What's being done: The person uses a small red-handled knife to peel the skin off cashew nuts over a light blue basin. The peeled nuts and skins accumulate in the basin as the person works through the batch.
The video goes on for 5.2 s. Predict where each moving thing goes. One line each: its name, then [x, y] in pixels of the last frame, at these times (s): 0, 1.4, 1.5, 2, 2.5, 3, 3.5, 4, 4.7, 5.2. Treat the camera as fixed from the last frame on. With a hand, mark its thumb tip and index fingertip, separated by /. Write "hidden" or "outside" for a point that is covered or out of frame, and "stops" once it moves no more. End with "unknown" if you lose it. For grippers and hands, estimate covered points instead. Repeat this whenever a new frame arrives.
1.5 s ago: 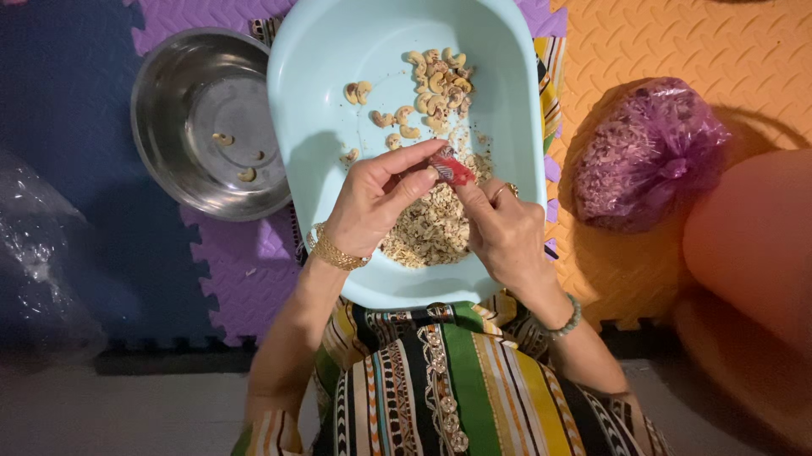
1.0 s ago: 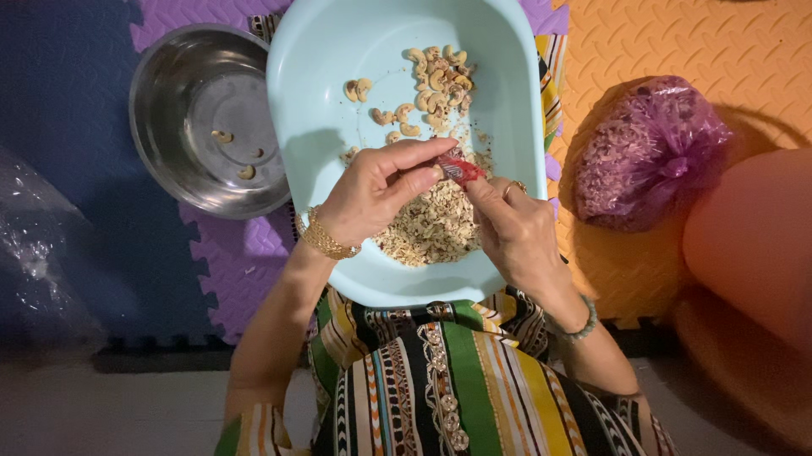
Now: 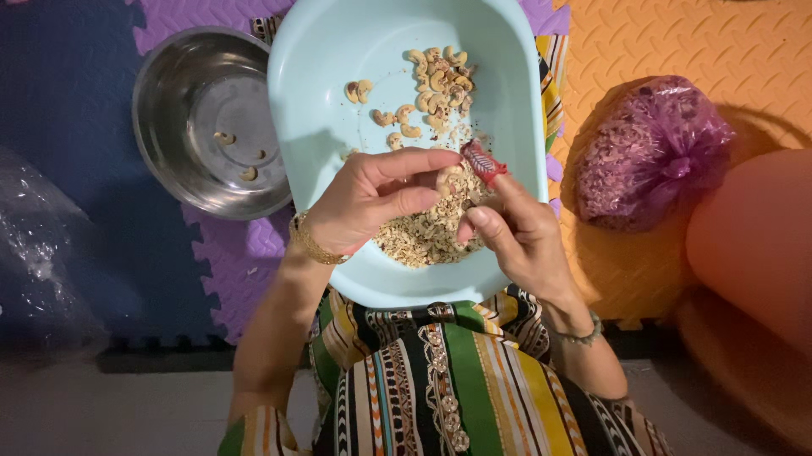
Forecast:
cashew nut: [448, 177] [451, 173] [451, 172] [448, 166] [461, 187] [464, 192] [465, 197] [462, 194] [463, 189] [455, 182]
left hand: [428, 197]/[449, 160] [446, 197]/[462, 158] [446, 197]/[463, 161] [438, 183]/[458, 150] [452, 197]/[462, 178] [447, 205]/[464, 171] [458, 213]/[470, 181] [453, 209]/[463, 182] [450, 205]/[467, 175] [452, 203]/[458, 173]
right hand: [472, 210]/[474, 154] [484, 201]/[465, 201] [485, 199]/[467, 200] [492, 201]/[478, 166] [473, 198]/[487, 186] [493, 222]/[491, 184] [472, 220]/[470, 193] [478, 220]/[480, 209] [482, 212]/[481, 166] [460, 204]/[463, 197]

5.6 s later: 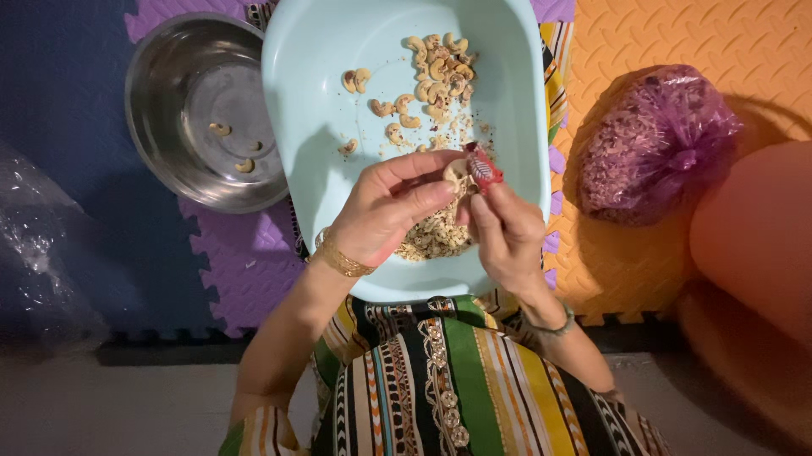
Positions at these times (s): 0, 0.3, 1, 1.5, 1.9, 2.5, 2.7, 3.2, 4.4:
left hand: [450, 190]/[467, 166] [438, 186]/[454, 158] [435, 172]/[459, 159] [440, 192]/[459, 164] [443, 198]/[465, 167] [449, 198]/[465, 162] [443, 197]/[457, 165] [439, 195]/[457, 165] [431, 176]/[454, 159]
right hand: [474, 199]/[459, 188] [480, 206]/[479, 168] [495, 202]/[482, 166] [491, 203]/[479, 166] [493, 209]/[484, 173] [475, 212]/[470, 196] [477, 209]/[470, 200] [477, 213]/[469, 177] [501, 203]/[484, 176]

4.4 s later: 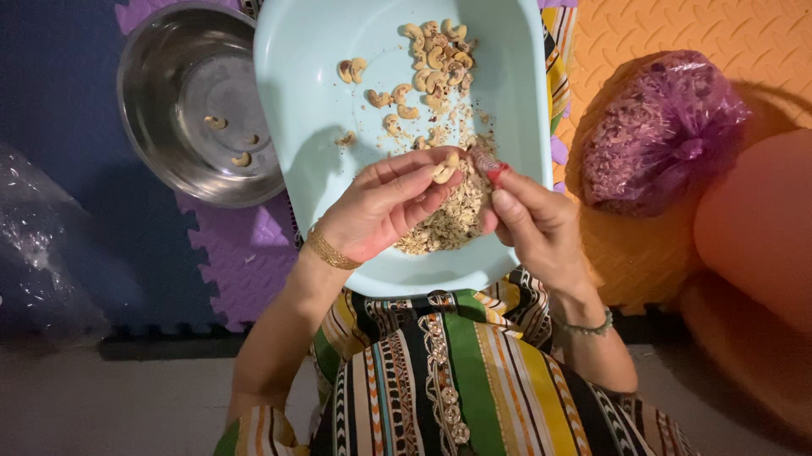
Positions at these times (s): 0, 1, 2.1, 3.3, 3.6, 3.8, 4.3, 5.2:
small dark-handled peeling knife: [487, 185] [484, 190] [471, 189] [468, 185] [466, 184] [463, 183] [466, 182] [465, 189]
left hand: [429, 169]/[453, 151] [432, 176]/[455, 143] [446, 178]/[458, 143] [442, 171]/[454, 137] [440, 171]/[450, 137] [441, 174]/[449, 138] [435, 175]/[449, 146] [429, 177]/[447, 151]
right hand: [502, 197]/[484, 169] [490, 205]/[475, 172] [476, 202]/[466, 176] [472, 197]/[469, 157] [468, 195]/[465, 159] [469, 191]/[461, 163] [469, 185]/[458, 168] [468, 195]/[459, 186]

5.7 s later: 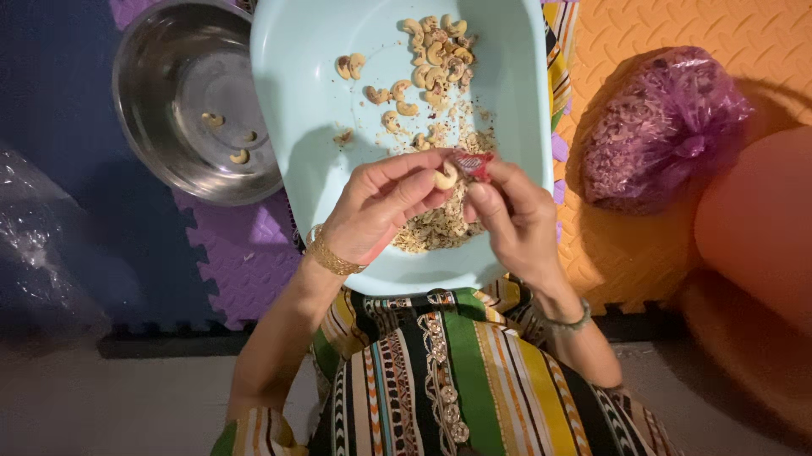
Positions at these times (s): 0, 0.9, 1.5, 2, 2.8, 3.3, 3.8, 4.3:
small dark-handled peeling knife: [468, 182] hidden hidden [491, 183] [470, 203] [467, 193] [469, 197] hidden
cashew nut: [445, 177] [442, 177] [446, 185] [450, 182] [453, 182] [450, 174] [454, 174] [461, 167]
left hand: [430, 180]/[451, 156] [428, 178]/[445, 150] [434, 181]/[450, 169] [439, 189]/[456, 173] [442, 198]/[454, 162] [443, 190]/[453, 158] [449, 186]/[460, 152] [451, 184]/[467, 147]
right hand: [475, 184]/[460, 167] [465, 197]/[455, 185] [485, 190]/[504, 125] [459, 193]/[471, 143] [470, 208]/[465, 190] [473, 204]/[471, 189] [471, 195]/[466, 190] [490, 192]/[492, 148]

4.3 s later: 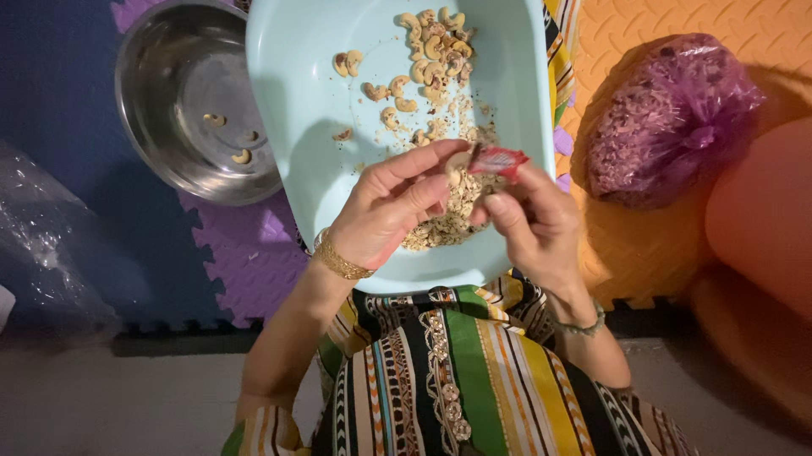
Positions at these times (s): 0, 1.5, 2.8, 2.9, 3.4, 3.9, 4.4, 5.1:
small dark-handled peeling knife: hidden [494, 167] [522, 149] [520, 150] [530, 156] [509, 183] [506, 197] [526, 196]
left hand: [447, 182]/[463, 144] [466, 121]/[460, 116] [469, 142]/[457, 97] [471, 143]/[462, 109] [465, 133]/[464, 137] [462, 144]/[474, 140] [475, 171]/[485, 141] [480, 183]/[493, 179]
right hand: [488, 189]/[488, 144] [474, 168]/[470, 142] [485, 139]/[488, 135] [490, 141]/[491, 135] [501, 140]/[507, 122] [486, 154]/[474, 134] [489, 180]/[471, 182] [493, 202]/[492, 203]

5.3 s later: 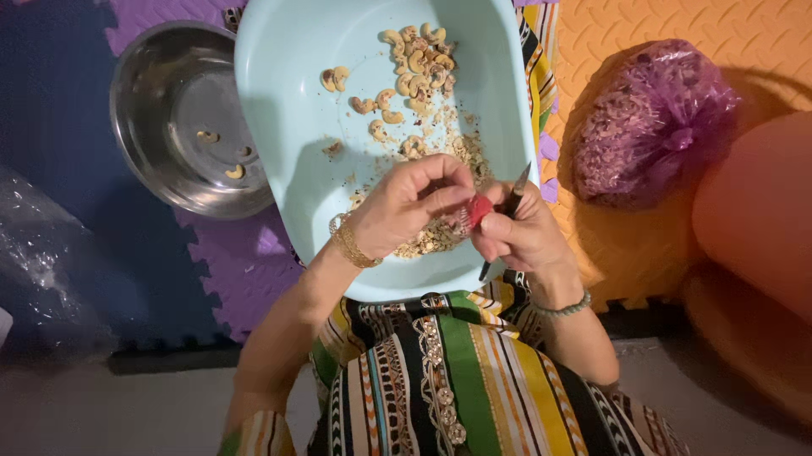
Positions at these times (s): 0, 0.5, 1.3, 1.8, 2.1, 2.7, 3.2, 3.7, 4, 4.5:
small dark-handled peeling knife: [509, 209] [512, 209] [520, 189] [486, 205] [493, 198] [461, 202] [455, 197] [457, 194] [453, 189] [450, 190]
cashew nut: hidden hidden hidden [443, 192] [446, 194] [437, 188] [438, 184] [436, 180] [435, 176] [434, 171]
left hand: [469, 195]/[476, 195] [461, 198]/[471, 187] [439, 208]/[442, 200] [441, 204]/[443, 184] [433, 202]/[445, 187] [421, 192]/[437, 170] [420, 189]/[437, 169] [419, 187]/[434, 164] [424, 189]/[439, 164] [423, 185]/[435, 158]
right hand: [478, 224]/[480, 221] [495, 216]/[463, 210] [498, 197]/[491, 173] [436, 205]/[444, 198] [470, 194]/[461, 197] [468, 211]/[454, 180] [467, 204]/[448, 167] [473, 203]/[455, 187] [469, 194]/[451, 167] [462, 191]/[450, 158]

